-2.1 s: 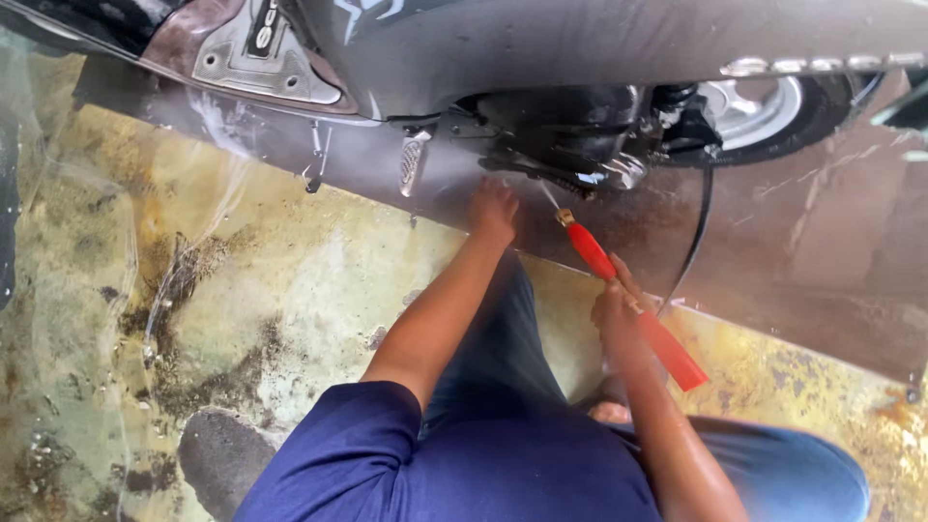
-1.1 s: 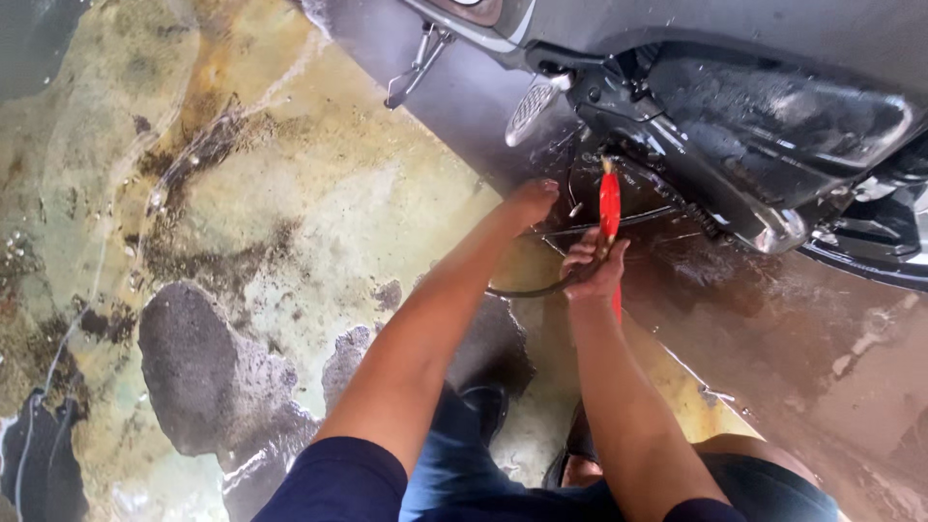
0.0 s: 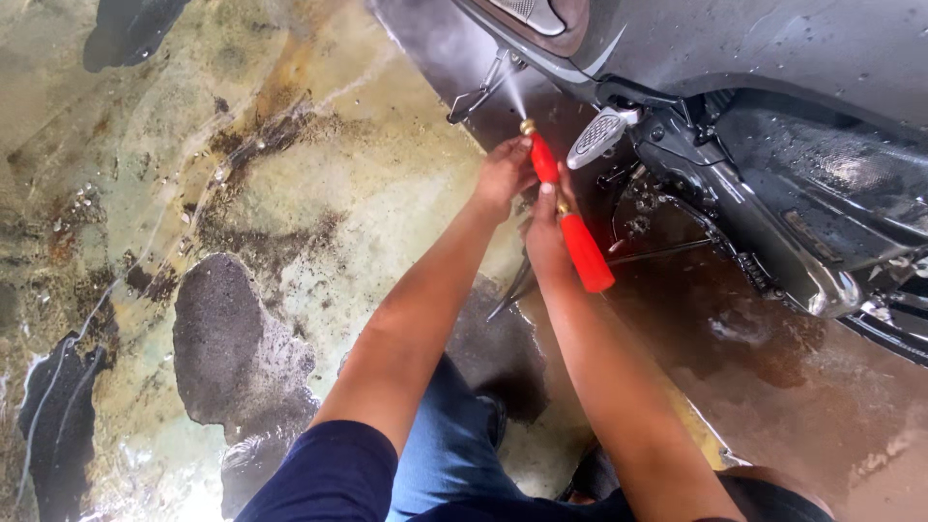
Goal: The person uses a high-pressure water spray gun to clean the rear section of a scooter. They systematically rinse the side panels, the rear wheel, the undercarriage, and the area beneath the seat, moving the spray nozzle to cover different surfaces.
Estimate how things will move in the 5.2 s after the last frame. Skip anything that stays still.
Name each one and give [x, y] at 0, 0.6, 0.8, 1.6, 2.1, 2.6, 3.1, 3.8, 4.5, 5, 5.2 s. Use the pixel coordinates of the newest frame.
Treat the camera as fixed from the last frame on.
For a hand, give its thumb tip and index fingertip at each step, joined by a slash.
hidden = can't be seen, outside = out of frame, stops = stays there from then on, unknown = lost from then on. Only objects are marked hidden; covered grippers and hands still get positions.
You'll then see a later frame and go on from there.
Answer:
red spray gun with brass nozzle: [563, 207] [577, 209] [571, 199] [585, 186] [611, 178] [580, 195] [562, 154] [577, 154] [582, 183] [544, 192] [554, 145]
black hose: [510, 294] [506, 274] [506, 259] [523, 235] [514, 244] [479, 228] [456, 186] [467, 196] [476, 228] [463, 271] [484, 256]
left hand: [527, 144]/[533, 141] [552, 146]/[552, 132] [549, 141]/[549, 124] [558, 133]/[553, 111] [533, 253]/[530, 261] [448, 183]/[444, 169] [410, 143]/[408, 156] [449, 161]/[434, 163] [451, 201]/[445, 205] [434, 229]/[436, 239] [458, 224]/[454, 242]
right hand: [549, 188]/[555, 165] [567, 180]/[565, 163] [566, 174]/[557, 167] [573, 161]/[546, 180] [614, 160]/[582, 169] [583, 167]/[555, 183] [562, 124]/[531, 146] [571, 122]/[545, 148] [590, 162]/[557, 173] [529, 166]/[521, 171] [526, 108]/[553, 77]

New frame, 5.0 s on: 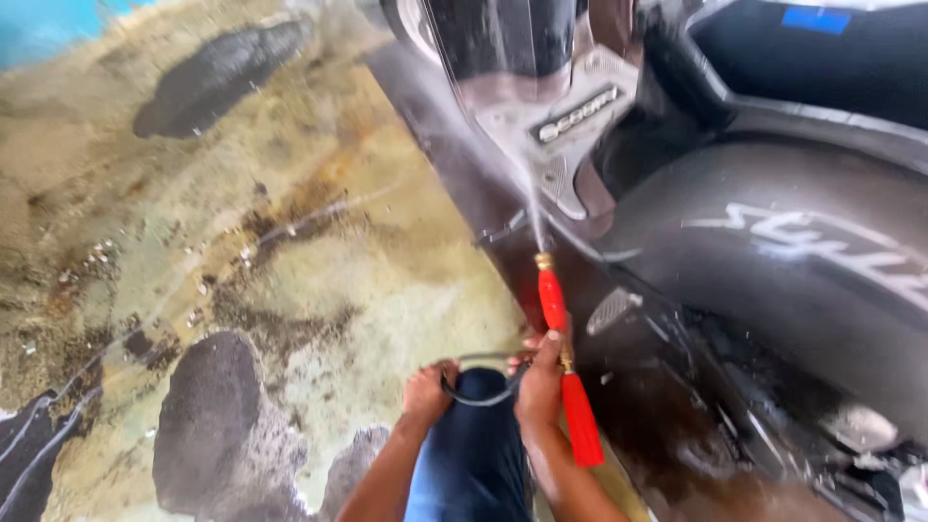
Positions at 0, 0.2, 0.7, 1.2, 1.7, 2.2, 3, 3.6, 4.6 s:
red spray gun with brass nozzle: [567, 360] [585, 337] [597, 286] [607, 316] [560, 319] [591, 300] [671, 361] [636, 386] [751, 510]
black hose: [478, 402] [501, 393] [520, 358] [519, 357] [515, 357] [536, 377] [587, 435] [563, 483] outside
left hand: [458, 360]/[455, 365] [483, 363]/[474, 374] [507, 335]/[498, 351] [516, 330]/[508, 341] [511, 348]/[508, 349] [519, 375]/[517, 371] [571, 441]/[578, 432] [571, 508]/[553, 495] outside
right hand: [557, 337]/[548, 336] [568, 308]/[586, 281] [581, 257]/[600, 220] [583, 284]/[613, 230] [535, 292]/[570, 237] [568, 278]/[592, 240] [642, 335]/[667, 286] [606, 366]/[614, 327] [702, 463]/[697, 418]

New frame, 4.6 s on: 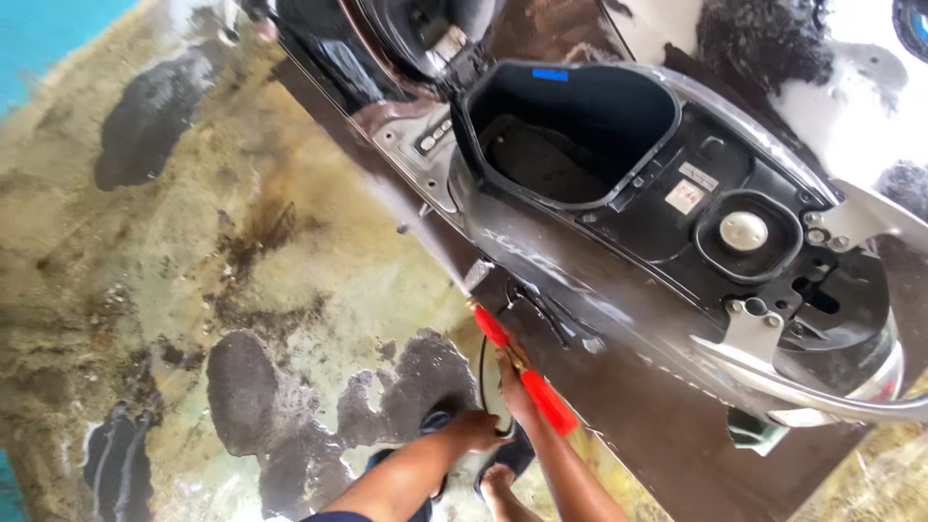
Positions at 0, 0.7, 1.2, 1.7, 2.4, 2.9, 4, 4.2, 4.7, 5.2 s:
red spray gun with brass nozzle: [519, 364] [512, 384] [568, 398] hidden [909, 119] outside outside outside outside outside
black hose: [483, 394] [580, 437] [697, 489] outside outside outside outside outside outside outside
left hand: [512, 443]/[495, 428] [514, 425]/[511, 416] [647, 461]/[653, 441] outside outside outside outside/[810, 494] outside outside outside
right hand: [494, 348]/[498, 326] [499, 384]/[508, 370] [538, 361]/[548, 312] unknown

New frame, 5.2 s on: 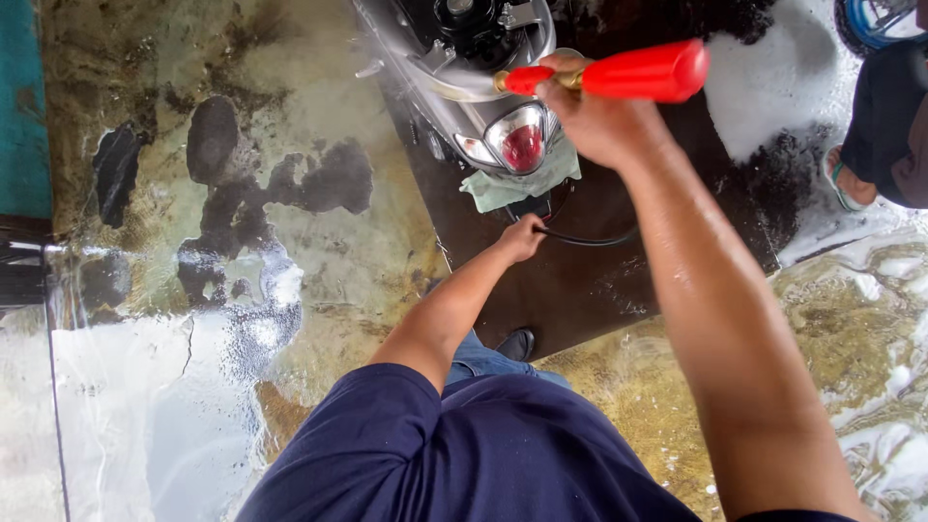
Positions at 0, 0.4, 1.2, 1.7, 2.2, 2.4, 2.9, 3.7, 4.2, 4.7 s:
red spray gun with brass nozzle: [583, 78] [580, 106] [764, 76] outside [794, 171] [793, 93] outside outside outside outside
black hose: [592, 242] [628, 298] [701, 275] [692, 265] [623, 279] [633, 238] [639, 154] [711, 58] outside outside
left hand: [553, 235]/[547, 228] [613, 299]/[607, 286] [603, 213]/[587, 170] [541, 152]/[542, 147] [526, 189]/[509, 189] [533, 161]/[514, 157] [540, 128]/[522, 110] [618, 66]/[590, 61] outside outside
right hand: [540, 92]/[541, 69] [539, 126]/[544, 103] unknown

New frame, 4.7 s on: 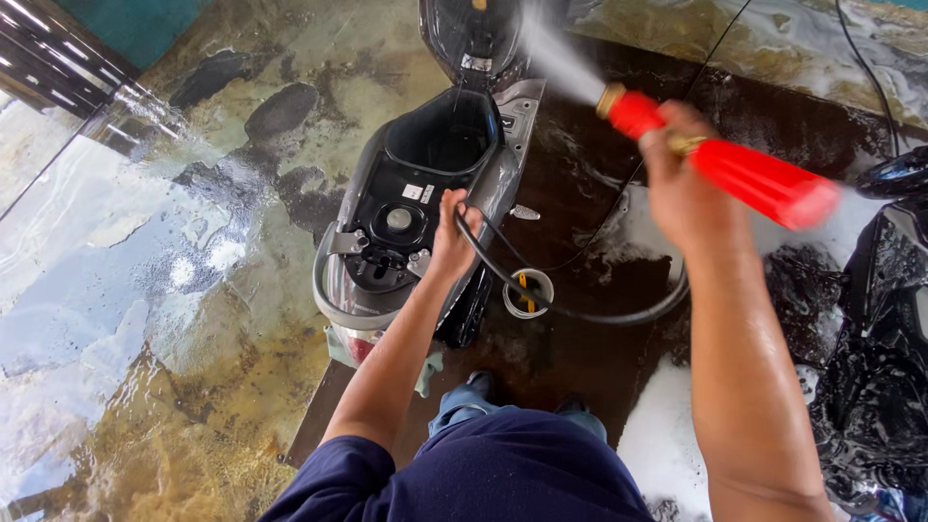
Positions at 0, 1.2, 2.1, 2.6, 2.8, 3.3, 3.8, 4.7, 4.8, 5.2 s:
red spray gun with brass nozzle: [690, 146] [779, 71] [795, 24] outside outside [815, 6] [918, 7] [715, 121] [716, 137] [687, 184]
black hose: [580, 315] [623, 251] [727, 180] [712, 177] [681, 167] [677, 224] [686, 227] [699, 306] [700, 309] [692, 343]
left hand: [475, 218]/[452, 193] [531, 189]/[515, 172] [609, 110]/[595, 90] [588, 125]/[574, 117] [570, 125]/[556, 116] [554, 173]/[540, 170] [563, 198]/[546, 196] [553, 256]/[542, 245] [555, 259]/[545, 250] [550, 319]/[536, 315]
right hand: [647, 143]/[665, 119] [744, 58]/[747, 40] [777, 14]/[761, 16] outside outside outside outside [689, 126]/[673, 114] [688, 141]/[670, 129] [662, 191]/[648, 181]

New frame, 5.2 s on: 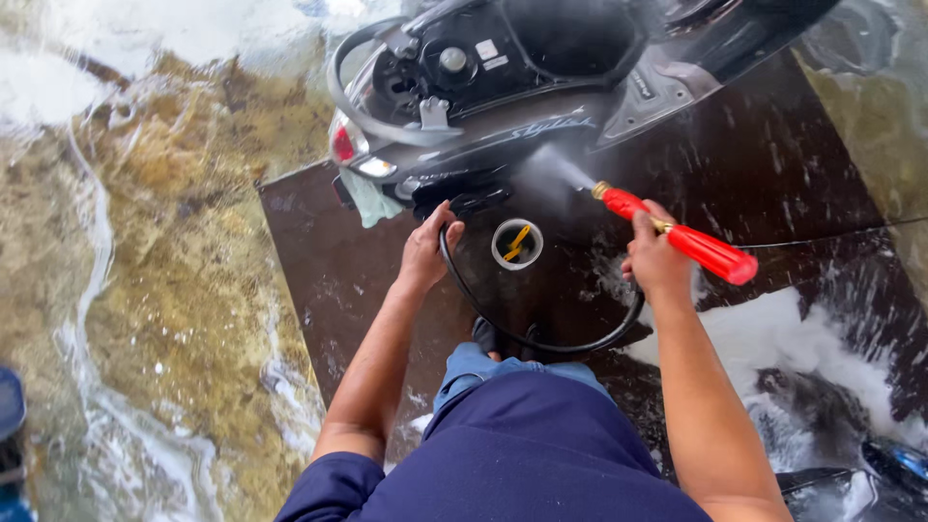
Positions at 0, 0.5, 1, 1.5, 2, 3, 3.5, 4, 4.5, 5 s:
red spray gun with brass nozzle: [664, 228] [566, 230] [462, 226] [480, 211] [507, 206] [496, 205] [491, 205] [509, 187] [499, 189] [474, 196]
black hose: [536, 345] [467, 346] [361, 271] [360, 237] [393, 226] [393, 238] [407, 235] [418, 235] [403, 236] [387, 237]
left hand: [458, 226]/[453, 214] [382, 287]/[370, 274] [468, 273]/[467, 219] [514, 258]/[499, 239] [527, 241]/[515, 229] [494, 232]/[481, 189] [490, 207]/[493, 185] [508, 188]/[506, 169] [501, 190]/[501, 171] [479, 199]/[480, 176]
right hand: [636, 210]/[642, 199] [547, 217]/[551, 207] [455, 217]/[471, 204] [460, 197]/[479, 183] [490, 205]/[506, 194] [487, 200]/[492, 189] [482, 225]/[497, 199] [514, 200]/[516, 190] [490, 203]/[506, 205] [463, 215]/[473, 212]

